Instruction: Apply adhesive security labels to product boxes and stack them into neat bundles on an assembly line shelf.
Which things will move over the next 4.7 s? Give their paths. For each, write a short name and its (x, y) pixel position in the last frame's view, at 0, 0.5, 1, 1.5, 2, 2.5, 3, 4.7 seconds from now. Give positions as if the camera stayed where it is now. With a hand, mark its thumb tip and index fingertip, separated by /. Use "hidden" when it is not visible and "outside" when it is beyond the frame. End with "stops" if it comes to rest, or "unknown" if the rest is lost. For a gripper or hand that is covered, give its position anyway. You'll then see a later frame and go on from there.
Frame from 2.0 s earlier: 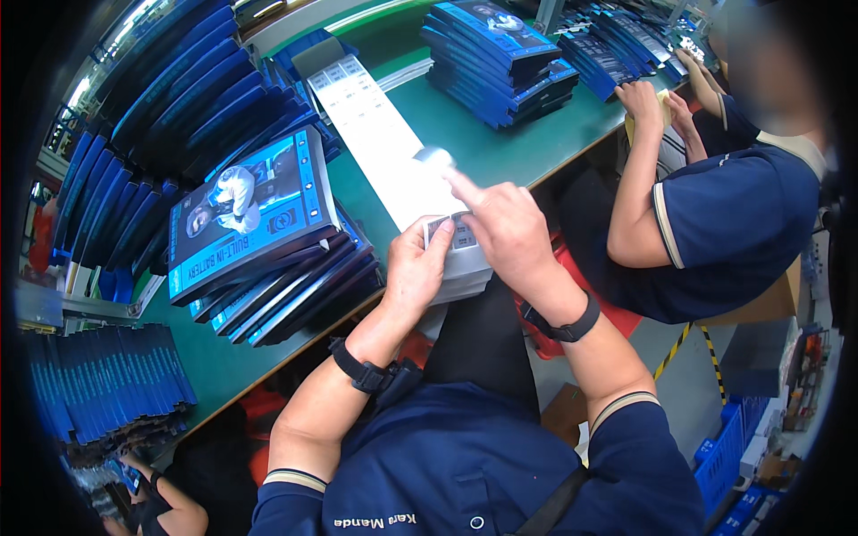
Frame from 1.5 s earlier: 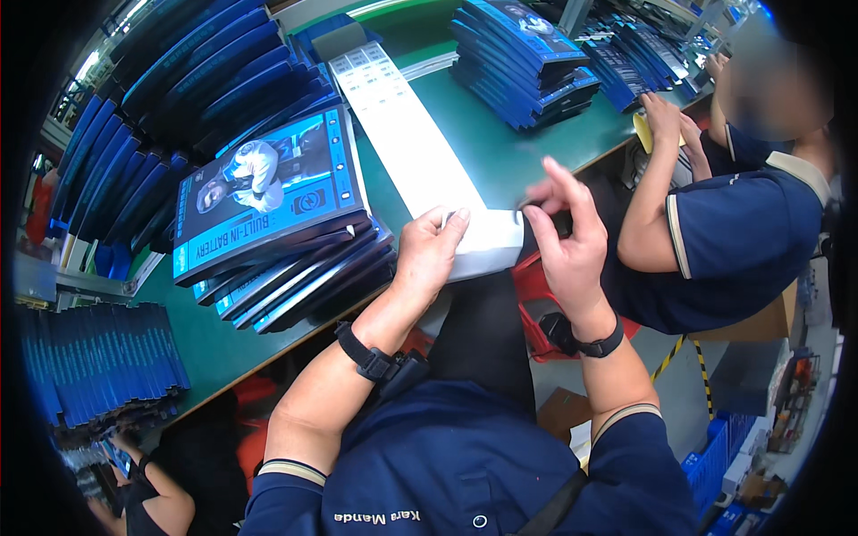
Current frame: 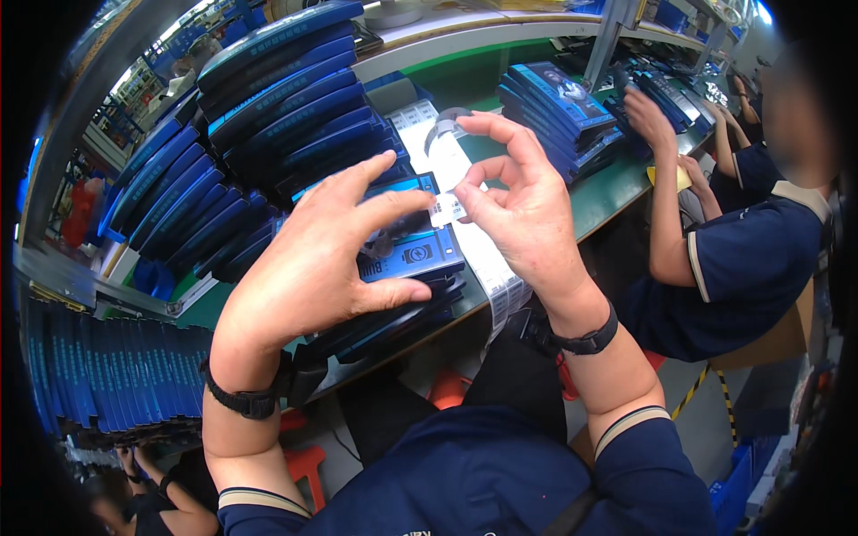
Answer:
blue battery box: (395, 234) (389, 260) (257, 357) (285, 336) (286, 349) (286, 349) (286, 349) hidden
blue battery box: hidden hidden (356, 241) (356, 241) (363, 242) (373, 245) (402, 322) hidden
blue battery box: hidden hidden hidden hidden hidden (267, 236) hidden (372, 253)
small barcode label: (448, 208) (454, 224) (237, 355) hidden hidden hidden hidden hidden
small barcode label: hidden (436, 142) (344, 155) (445, 226) (440, 225) (444, 217) (417, 289) hidden
small barcode label: (446, 122) (456, 98) (444, 75) (470, 129) (459, 138) (484, 129) (363, 182) (421, 214)
left hand: (409, 285)/(413, 209) (420, 336)/(428, 257) (344, 385)/(237, 319) (293, 356)/(283, 309) (367, 290)/(371, 212) (394, 308)/(413, 239) (419, 383)/(420, 320) (386, 303)/(397, 231)
right hand: (459, 193)/(464, 123) (446, 193)/(483, 103) (387, 285)/(462, 98) (465, 210)/(488, 129) (459, 211)/(476, 141) (458, 202)/(497, 142) (418, 244)/(389, 184) (437, 196)/(445, 166)

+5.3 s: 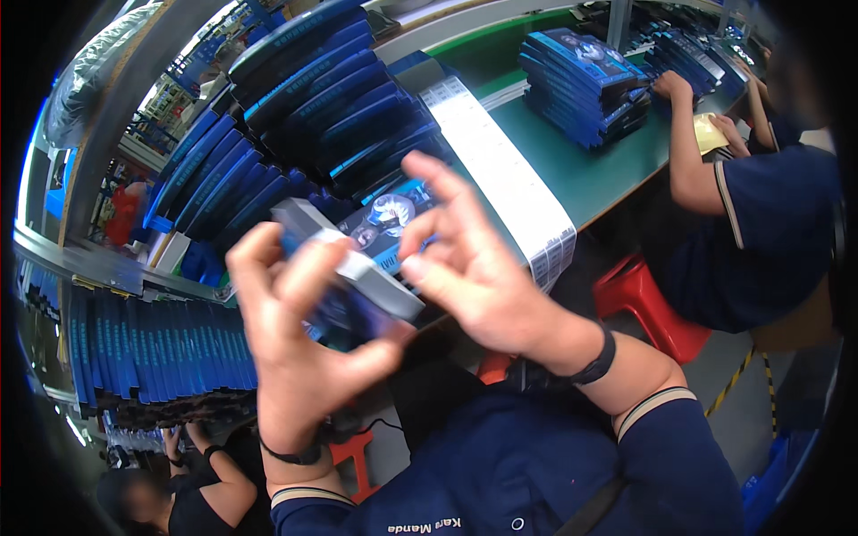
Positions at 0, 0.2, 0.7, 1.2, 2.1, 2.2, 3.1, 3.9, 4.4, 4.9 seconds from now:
long white barcode label strip: (505, 174) (505, 174) (507, 184) (527, 171) (508, 169) (506, 167) (501, 169) (464, 130) stops
blue battery box: (342, 275) (274, 269) (295, 314) stops
blue battery box: (386, 221) (386, 221) (386, 221) (386, 221) (386, 221) (386, 221) (386, 221) (421, 215) (424, 229) (402, 283)
small barcode label: hidden hidden hidden hidden hidden hidden (548, 193) (463, 184) (467, 190) (430, 280)
small barcode label: hidden hidden hidden hidden hidden hidden hidden hidden (453, 124) (360, 178)
small barcode label: hidden hidden hidden hidden hidden (543, 167) (528, 104) (449, 112) (465, 97) (395, 110)
left hand: (376, 323)/(336, 241) (302, 289)/(271, 233) (337, 302)/(307, 259) (567, 248)/(560, 221) (550, 214)/(550, 216) (553, 217)/(551, 219) (572, 248)/(560, 228) (440, 244)/(423, 204) (450, 273)/(453, 212) (429, 326)/(406, 248)
right hand: (415, 264)/(418, 169) (563, 199)/(553, 157) (566, 254)/(574, 244) (593, 224)/(589, 198) (607, 197)/(610, 175) (572, 209)/(560, 175) (563, 175)/(536, 110) (471, 167)/(462, 102) (467, 161)/(488, 97) (413, 242)/(435, 123)

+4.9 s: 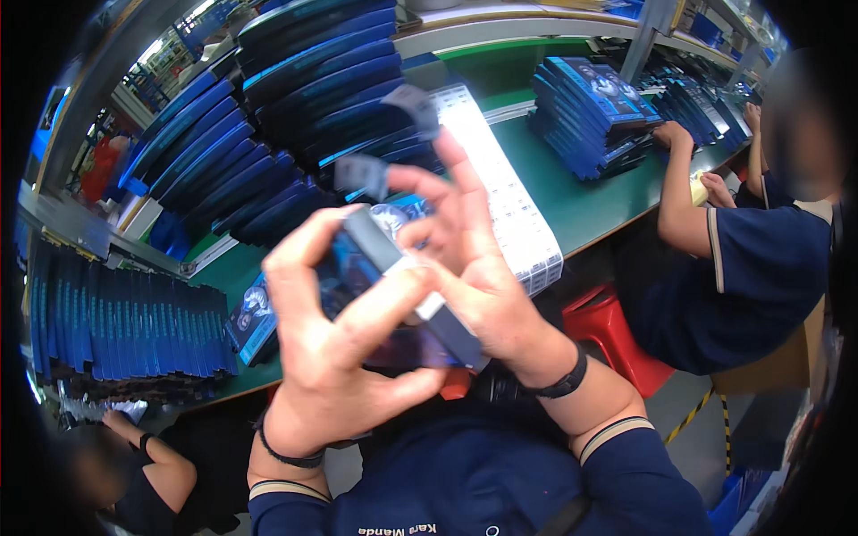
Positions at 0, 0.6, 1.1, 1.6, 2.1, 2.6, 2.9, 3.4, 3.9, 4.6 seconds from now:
long white barcode label strip: (503, 188) (503, 188) (503, 188) (503, 188) (503, 188) (503, 188) (503, 188) (503, 188) (503, 188) (507, 206)
blue battery box: (395, 297) (278, 294) (255, 310) (255, 310) hidden hidden hidden hidden hidden hidden
blue battery box: (398, 214) (398, 214) (414, 236) (427, 260) (275, 262) (259, 301) (259, 301) (259, 301) (259, 301) hidden
blue battery box: hidden hidden hidden hidden (406, 253) (406, 253) (406, 253) (429, 261) (376, 276) (241, 301)
small barcode label: (361, 174) (462, 207) (458, 212) (460, 236) hidden hidden hidden hidden hidden hidden
small barcode label: (413, 107) hidden hidden (457, 155) (462, 163) (463, 220) (461, 224) (464, 234) (381, 258) hidden
left hand: (408, 341)/(403, 260) (288, 313)/(279, 257) (428, 277)/(438, 205) (453, 322)/(457, 244) (307, 301)/(279, 229) (300, 285)/(290, 221) (420, 288)/(424, 218) (453, 316)/(465, 247) (397, 321)/(389, 241) (450, 293)/(446, 213)
right hand: (408, 253)/(449, 130) (478, 193)/(487, 131) (473, 198)/(479, 141) (471, 206)/(479, 153) (470, 199)/(478, 158) (476, 212)/(483, 211) (474, 215)/(480, 214) (476, 205)/(475, 176) (451, 279)/(444, 222) (551, 269)/(556, 253)

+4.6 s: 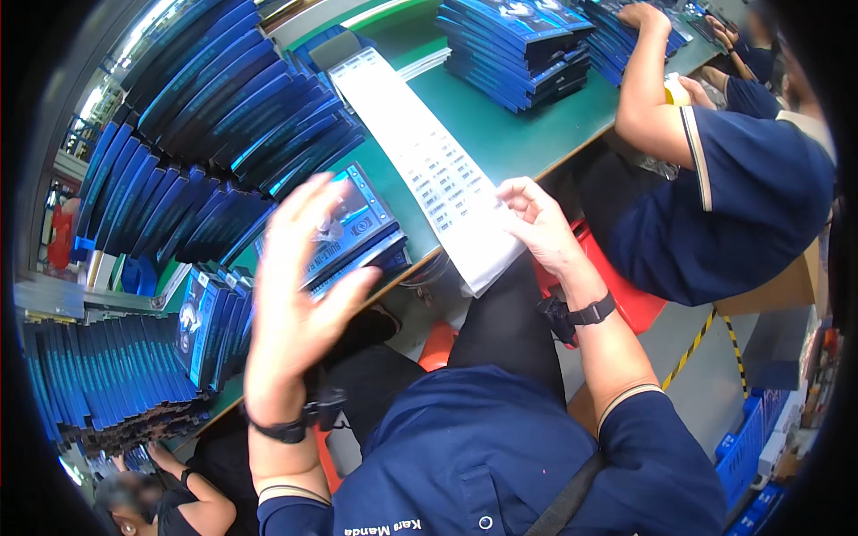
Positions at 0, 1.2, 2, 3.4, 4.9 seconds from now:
long white barcode label strip: (426, 161) (416, 143) (421, 151) (388, 139) (388, 139)
blue battery box: (338, 225) (338, 225) (338, 225) (334, 231) (197, 305)
small barcode label: hidden (468, 142) (436, 119) (392, 100) (374, 147)
left hand: (366, 269)/(337, 187) (469, 190)/(471, 193) (490, 207)/(479, 222) (370, 264)/(370, 209) (218, 320)/(197, 265)
right hand: (495, 217)/(498, 198) (507, 179)/(497, 143) (484, 185)/(453, 117) (397, 173)/(393, 113) (398, 188)/(391, 143)

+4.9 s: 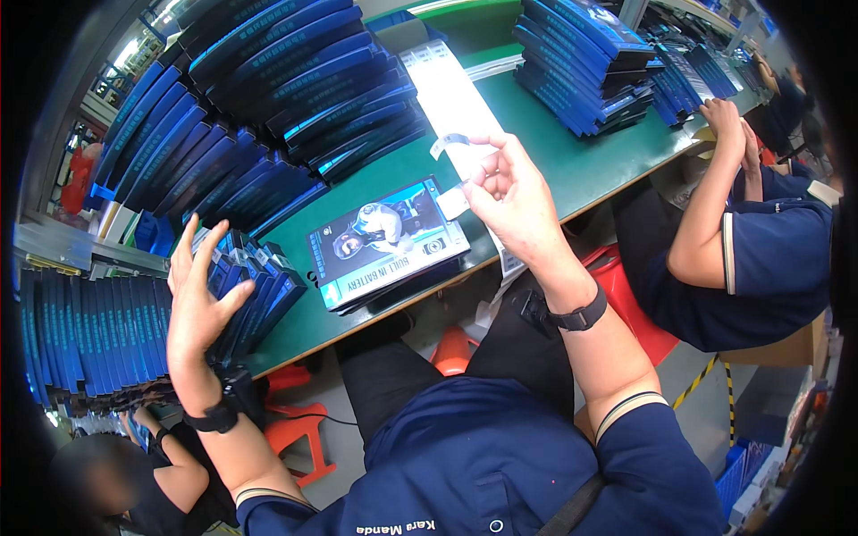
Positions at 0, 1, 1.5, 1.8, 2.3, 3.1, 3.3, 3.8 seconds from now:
blue battery box: (386, 241) (415, 267) (248, 256) (215, 277) (201, 296) (201, 296) (201, 296) hidden
blue battery box: hidden hidden (390, 243) (390, 243) (390, 243) (416, 249) (424, 262) (176, 244)
small barcode label: (452, 202) (447, 238) hidden hidden hidden hidden hidden hidden
small barcode label: (449, 142) (446, 139) (438, 143) (467, 195) (445, 205) (447, 224) (455, 238) hidden
left hand: (241, 294)/(228, 232) (447, 320)/(438, 235) (283, 295)/(262, 216) (231, 306)/(217, 231) (398, 274)/(396, 197) (443, 301)/(447, 242) (463, 325)/(455, 258) (204, 277)/(177, 196)
right hand: (467, 189)/(467, 142) (454, 205)/(451, 151) (459, 213)/(461, 151) (481, 181)/(484, 177) (455, 191)/(465, 188) (451, 195)/(455, 155) (448, 217)/(411, 187) (580, 196)/(566, 185)

